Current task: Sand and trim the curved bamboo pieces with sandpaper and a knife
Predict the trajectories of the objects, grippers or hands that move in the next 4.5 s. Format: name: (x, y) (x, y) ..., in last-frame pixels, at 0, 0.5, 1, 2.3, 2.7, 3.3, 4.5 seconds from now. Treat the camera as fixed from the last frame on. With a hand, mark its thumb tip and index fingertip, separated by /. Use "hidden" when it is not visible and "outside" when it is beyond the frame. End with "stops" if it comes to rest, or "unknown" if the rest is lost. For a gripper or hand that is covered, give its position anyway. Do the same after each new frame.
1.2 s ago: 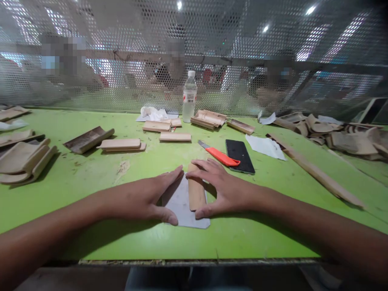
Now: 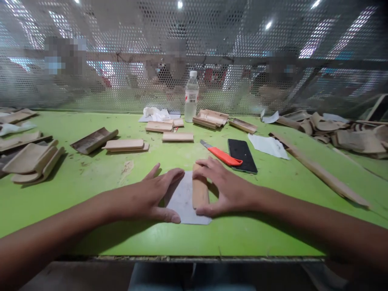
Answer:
light curved bamboo piece: (200, 188) (196, 214) (197, 209) (206, 170) (219, 154) stops
gray sandpaper sheet: (187, 199) (183, 201) (184, 201) (190, 192) (188, 193) (185, 195) (152, 154)
left hand: (184, 223)/(189, 172) (185, 223)/(188, 174) (184, 224)/(187, 175) (185, 202)/(185, 176) unknown
right hand: (201, 232)/(189, 188) (203, 234)/(187, 192) (202, 233)/(188, 188) (205, 188)/(196, 157) (245, 131)/(198, 151) (244, 133)/(201, 149) (238, 136)/(201, 150)

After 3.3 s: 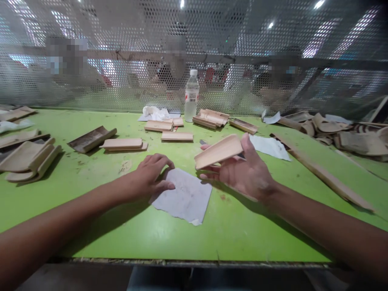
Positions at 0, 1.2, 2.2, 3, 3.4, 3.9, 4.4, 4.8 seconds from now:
light curved bamboo piece: (218, 153) (218, 153) (221, 171) (208, 196) (218, 175) (209, 177) (200, 184) (199, 193)
gray sandpaper sheet: (184, 196) (150, 153) (180, 178) (180, 187) (190, 190) (189, 186) stops
left hand: (175, 185)/(173, 171) (143, 151)/(142, 150) (178, 187)/(154, 194) (172, 180)/(150, 195) (177, 191)/(142, 214) (188, 195)/(171, 201) (180, 187)/(164, 195) (181, 196)/(163, 208)
right hand: (244, 133)/(199, 149) (238, 136)/(200, 150) (240, 168)/(198, 163) (208, 223)/(195, 188) (225, 184)/(200, 165) (235, 145)/(193, 178) (209, 182)/(205, 191) (209, 184)/(207, 199)

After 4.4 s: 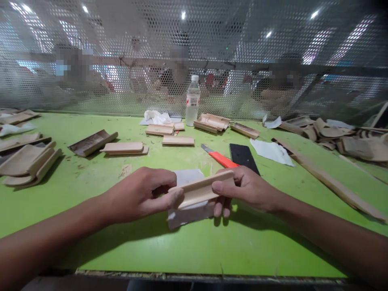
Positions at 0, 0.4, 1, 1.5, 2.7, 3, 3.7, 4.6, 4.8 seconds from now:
light curved bamboo piece: (202, 190) (201, 200) (201, 197) (202, 188) (221, 180) (220, 180) (188, 197) (185, 202) (187, 206)
gray sandpaper sheet: (190, 198) (190, 198) (190, 198) (190, 198) (190, 198) (187, 194) (167, 186) (155, 192) (155, 194)
left hand: (182, 193)/(165, 202) (183, 202)/(163, 215) (180, 195)/(161, 212) (183, 191)/(167, 204) (187, 180)/(182, 182) (177, 189)/(167, 178) (178, 190)/(180, 188) (173, 194)/(171, 189) (179, 199)/(175, 193)
right hand: (212, 188)/(207, 197) (212, 190)/(209, 206) (217, 198)/(206, 197) (218, 192)/(205, 188) (209, 226)/(231, 138) (209, 219)/(221, 142) (179, 245)/(184, 162) (176, 248)/(179, 168) (178, 258)/(180, 169)

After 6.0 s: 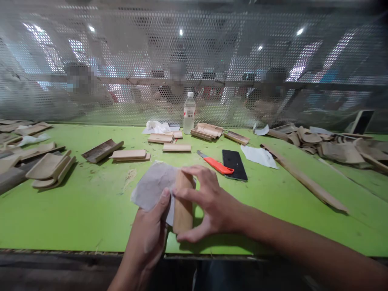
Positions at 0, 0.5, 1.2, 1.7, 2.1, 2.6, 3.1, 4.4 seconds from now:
light curved bamboo piece: (183, 203) (185, 194) (182, 217) (181, 227) (184, 214) (181, 219) (186, 199) (196, 172)
gray sandpaper sheet: (158, 190) (158, 192) (159, 189) (158, 191) (159, 189) (159, 190) (161, 192) (171, 197)
left hand: (174, 190)/(167, 178) (175, 193)/(164, 176) (176, 192)/(173, 184) (174, 190)/(173, 181) (174, 191)/(171, 183) (174, 195)/(171, 186) (174, 196)/(171, 186) (177, 192)/(175, 181)
right hand: (180, 243)/(174, 194) (182, 232)/(178, 180) (180, 276)/(172, 207) (186, 267)/(176, 206) (187, 267)/(176, 210) (186, 261)/(175, 210) (183, 248)/(178, 200) (187, 203)/(189, 171)

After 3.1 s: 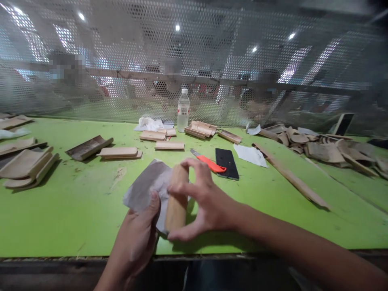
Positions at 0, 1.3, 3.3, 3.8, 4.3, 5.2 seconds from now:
light curved bamboo piece: (177, 200) (188, 171) (195, 169) (193, 184) (185, 195) (172, 205)
gray sandpaper sheet: (151, 192) (161, 197) hidden (163, 195) (160, 197) (152, 190)
right hand: (173, 251)/(168, 201) (178, 204)/(181, 171) (189, 174)/(193, 174) (188, 177)/(186, 151) (179, 191)/(184, 161) (171, 245)/(168, 188)

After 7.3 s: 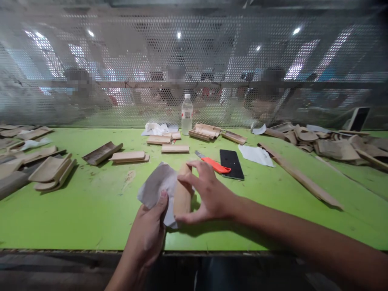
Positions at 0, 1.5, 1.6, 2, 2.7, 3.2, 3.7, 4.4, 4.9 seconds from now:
light curved bamboo piece: (183, 192) (180, 199) (181, 192) (177, 208) (186, 182) (176, 221) (177, 222) (179, 215) (184, 192)
gray sandpaper sheet: (160, 190) (160, 192) (159, 192) (156, 193) (156, 192) (149, 191) (146, 192) stops
right hand: (177, 245)/(174, 192) (173, 227)/(177, 188) (174, 237)/(173, 192) (172, 232)/(174, 190) (176, 209)/(183, 175) (176, 255)/(172, 203) (179, 256)/(172, 206) (181, 266)/(170, 211) (182, 226)/(181, 189)

